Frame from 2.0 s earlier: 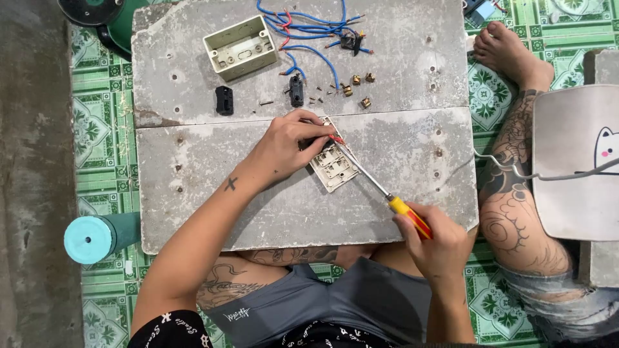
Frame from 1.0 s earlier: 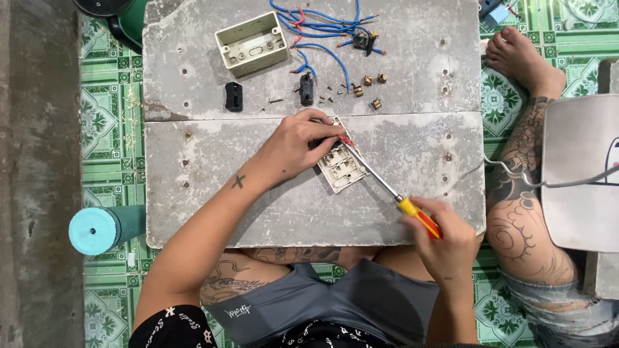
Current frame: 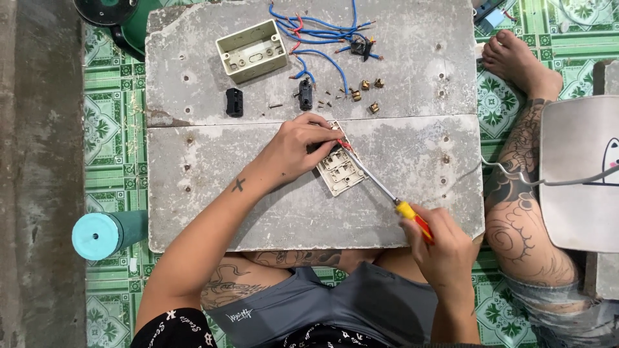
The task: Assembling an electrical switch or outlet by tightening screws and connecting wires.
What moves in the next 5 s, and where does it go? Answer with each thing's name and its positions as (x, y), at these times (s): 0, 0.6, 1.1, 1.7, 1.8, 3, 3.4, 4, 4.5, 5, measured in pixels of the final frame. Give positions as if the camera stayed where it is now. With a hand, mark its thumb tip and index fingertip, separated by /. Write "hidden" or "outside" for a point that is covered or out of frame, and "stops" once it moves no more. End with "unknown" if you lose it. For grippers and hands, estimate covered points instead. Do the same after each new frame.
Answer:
right hand: (404, 220)/(412, 210) (394, 220)/(408, 208) (396, 222)/(405, 207) (400, 223)/(408, 205) (409, 219)/(406, 205) (409, 216)/(407, 208) (405, 220)/(407, 211) (388, 231)/(414, 209) (385, 230)/(405, 207) (400, 220)/(400, 204)

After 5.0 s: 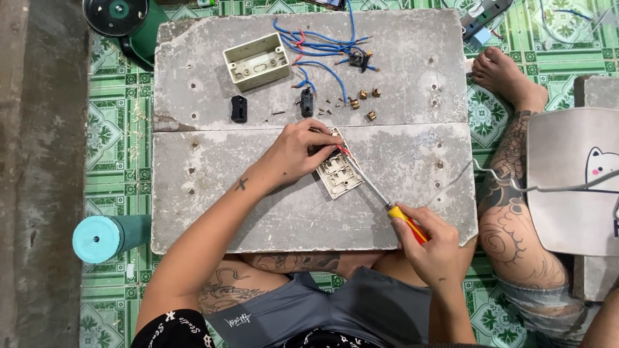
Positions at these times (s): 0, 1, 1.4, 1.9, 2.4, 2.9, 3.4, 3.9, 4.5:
right hand: (396, 221)/(397, 206) (385, 229)/(397, 203) (392, 225)/(392, 201) (388, 229)/(390, 199) (388, 225)/(390, 202) (391, 222)/(381, 209) (389, 225)/(394, 206) (384, 223)/(387, 225) (401, 225)/(396, 214)

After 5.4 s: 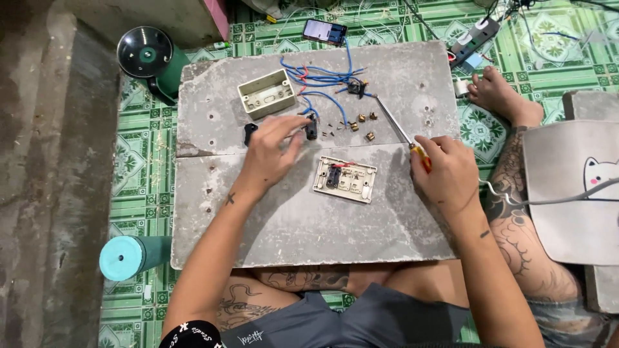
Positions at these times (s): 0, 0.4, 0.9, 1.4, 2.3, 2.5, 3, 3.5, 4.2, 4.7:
yellow and red screwdriver: (413, 146) (398, 121) (415, 143) stops
cream switch faceplate with black module and red wire: (344, 180) (344, 180) (344, 180) (344, 180) (345, 177) (344, 178) (350, 182) (341, 183) (347, 176) (339, 125)
left hand: (302, 135)/(311, 123) (282, 118)/(293, 132) (273, 101)/(285, 120) (263, 111)/(280, 134) (344, 163)/(333, 168) (341, 169)/(334, 166) (345, 193)/(351, 167) (332, 201)/(346, 150) (336, 188)/(336, 160) (332, 145)/(323, 113)
right hand: (416, 152)/(417, 141) (390, 103)/(394, 131) (375, 104)/(372, 137) (339, 119)/(337, 118) (329, 130)/(330, 127) (334, 122)/(333, 121) (346, 108)/(344, 105) (349, 106)/(346, 104) (352, 108)/(350, 104) (356, 97)/(359, 96)

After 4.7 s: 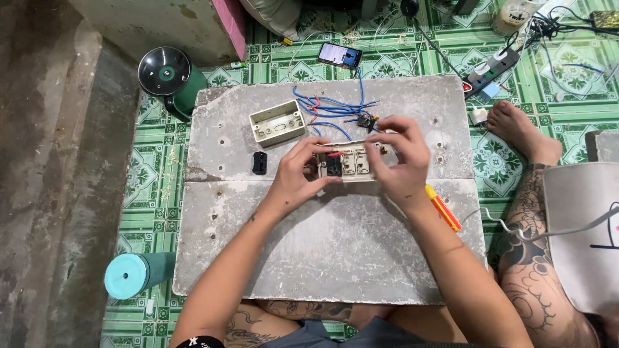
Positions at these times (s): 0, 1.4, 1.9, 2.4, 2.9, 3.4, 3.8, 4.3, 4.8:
yellow and red screwdriver: (428, 189) (428, 189) (422, 185) (446, 164) (422, 117) (407, 140) (395, 135) (393, 134) (390, 134)
cream switch faceplate with black module and red wire: (348, 162) (343, 145) (345, 150) (348, 152) (349, 154) (347, 152) stops
left hand: (340, 181)/(333, 148) (337, 172)/(318, 149) (342, 176)/(321, 152) stops
right hand: (367, 139)/(370, 138) (343, 162)/(335, 160) (423, 193)/(435, 160) (455, 188)/(469, 176) (453, 107)/(484, 67) (434, 118)/(448, 91) (422, 104)/(423, 76) stops

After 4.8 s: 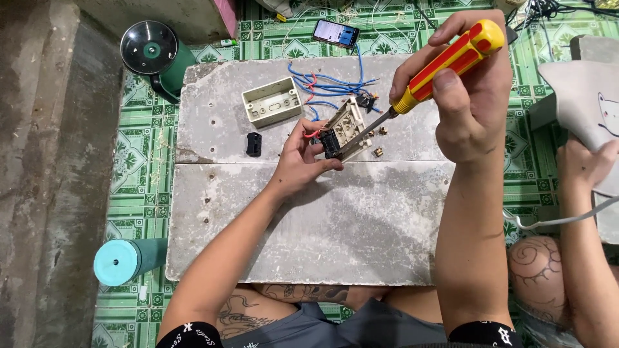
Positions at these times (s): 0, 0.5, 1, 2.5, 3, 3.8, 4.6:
yellow and red screwdriver: (401, 104) (395, 101) (388, 99) (488, 47) (440, 99) (425, 126) (424, 126)
cream switch faceplate with black module and red wire: (341, 131) (340, 132) (340, 130) (360, 154) (364, 201) stops
short blue wire: (315, 113) (315, 113) (315, 113) (315, 113) (315, 113) (321, 119) (371, 137)
left hand: (341, 165)/(324, 133) (342, 164)/(323, 134) (339, 161)/(322, 133) (346, 176)/(340, 150) (350, 212)/(355, 180) (331, 144)/(320, 123) (360, 173)/(368, 145)
right hand: (439, 68)/(439, 42) (439, 66)/(449, 10) (435, 79)/(449, 10) (567, 49)/(581, 17) (445, 107)/(466, 105) (427, 138)/(428, 120) (374, 149)/(369, 136)

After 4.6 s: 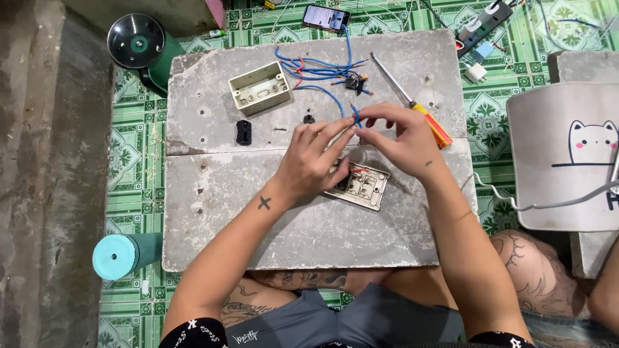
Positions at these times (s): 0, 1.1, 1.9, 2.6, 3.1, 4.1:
cream switch faceplate with black module and red wire: (357, 185) (357, 185) (357, 185) (341, 168) (339, 166) (336, 162)
short blue wire: (356, 117) (345, 136) (341, 145) (338, 161) (335, 162) hidden
left hand: (350, 156)/(356, 127) (331, 132)/(333, 129) (340, 164)/(346, 128) (340, 178)/(345, 155) (340, 179)/(346, 154) (344, 181)/(339, 155)
right hand: (362, 131)/(357, 118) (344, 137)/(341, 134) (354, 143)/(348, 148) (350, 169)/(346, 167) (345, 171)/(354, 175) (341, 175)/(348, 178)

